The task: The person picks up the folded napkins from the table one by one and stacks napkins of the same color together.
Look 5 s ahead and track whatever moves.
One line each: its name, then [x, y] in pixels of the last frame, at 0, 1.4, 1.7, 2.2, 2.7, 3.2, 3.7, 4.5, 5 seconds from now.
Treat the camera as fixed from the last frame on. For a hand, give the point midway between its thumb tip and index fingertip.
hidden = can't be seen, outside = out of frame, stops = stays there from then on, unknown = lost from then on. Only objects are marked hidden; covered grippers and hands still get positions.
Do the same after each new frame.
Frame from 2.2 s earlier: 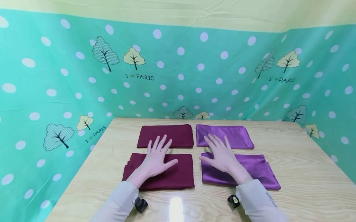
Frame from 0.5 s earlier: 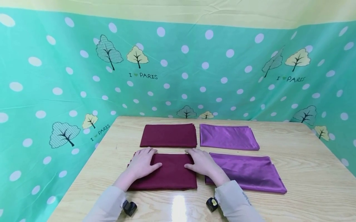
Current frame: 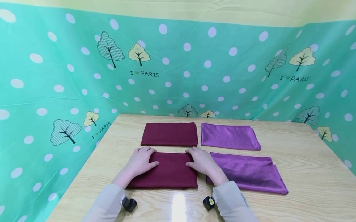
folded burgundy napkin: [165, 170] [165, 170] [165, 170] [165, 170] [165, 170] [165, 169] [165, 169] [168, 164] [170, 162]
left hand: [155, 158] [144, 157] [144, 158] [144, 158] [145, 158] [144, 159] [144, 157] [146, 151] [147, 151]
right hand: [183, 158] [186, 157] [186, 157] [186, 158] [186, 158] [185, 158] [186, 158] [189, 149] [191, 147]

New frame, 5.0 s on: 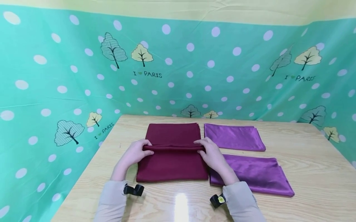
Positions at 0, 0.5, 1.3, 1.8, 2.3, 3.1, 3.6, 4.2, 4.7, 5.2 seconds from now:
folded burgundy napkin: [174, 163] [174, 162] [174, 154] [174, 152] [174, 151] [176, 152] [176, 150] [177, 146] [178, 139] [178, 134]
left hand: [150, 151] [146, 149] [146, 139] [147, 137] [148, 137] [148, 140] [147, 138] [146, 135] [147, 129] [146, 124]
right hand: [194, 147] [197, 147] [197, 143] [198, 141] [197, 141] [200, 140] [199, 137] [199, 133] [201, 126] [201, 123]

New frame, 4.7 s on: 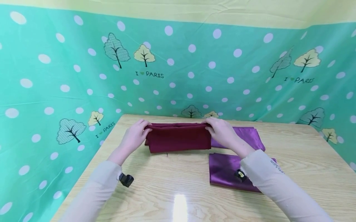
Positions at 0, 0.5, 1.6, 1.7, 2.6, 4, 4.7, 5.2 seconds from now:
folded burgundy napkin: [179, 138] [179, 133] [175, 131] [175, 131] [174, 132] stops
left hand: [148, 129] [148, 123] [146, 117] [146, 117] [147, 119] [151, 126] [153, 126] [154, 123]

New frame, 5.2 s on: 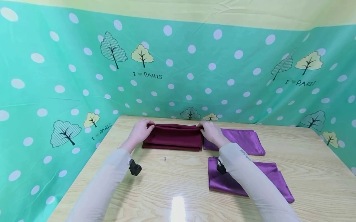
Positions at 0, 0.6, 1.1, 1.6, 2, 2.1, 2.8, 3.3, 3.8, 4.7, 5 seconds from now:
left hand: [152, 125] [153, 124] [154, 124] [154, 124] [154, 121] [153, 122] [151, 123] [159, 127] [168, 134] [188, 144] [194, 145]
right hand: [197, 128] [197, 127] [197, 125] [197, 125] [197, 124] [197, 124] [198, 126] [200, 130] [207, 137] [224, 150] [227, 154]

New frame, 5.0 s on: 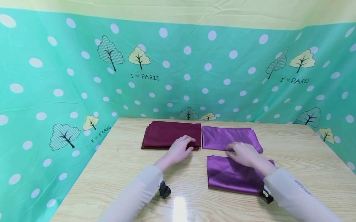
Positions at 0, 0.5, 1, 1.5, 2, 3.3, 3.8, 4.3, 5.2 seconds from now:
left hand: [193, 145] [204, 150] [214, 158] [217, 162] stops
right hand: [225, 152] [231, 158] [239, 161] [245, 162] [250, 164] [252, 165] [254, 167] stops

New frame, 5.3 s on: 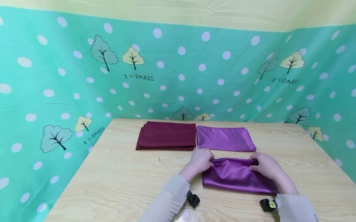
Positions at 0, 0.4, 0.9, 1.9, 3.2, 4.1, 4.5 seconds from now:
folded purple satin napkin: [238, 176] [237, 176] [236, 174] [232, 167] [231, 159] [230, 153] [229, 152]
left hand: [213, 164] [212, 165] [209, 161] [207, 151] [203, 145] [200, 141] [200, 139]
right hand: [249, 167] [248, 167] [250, 162] [252, 154] [261, 146] stops

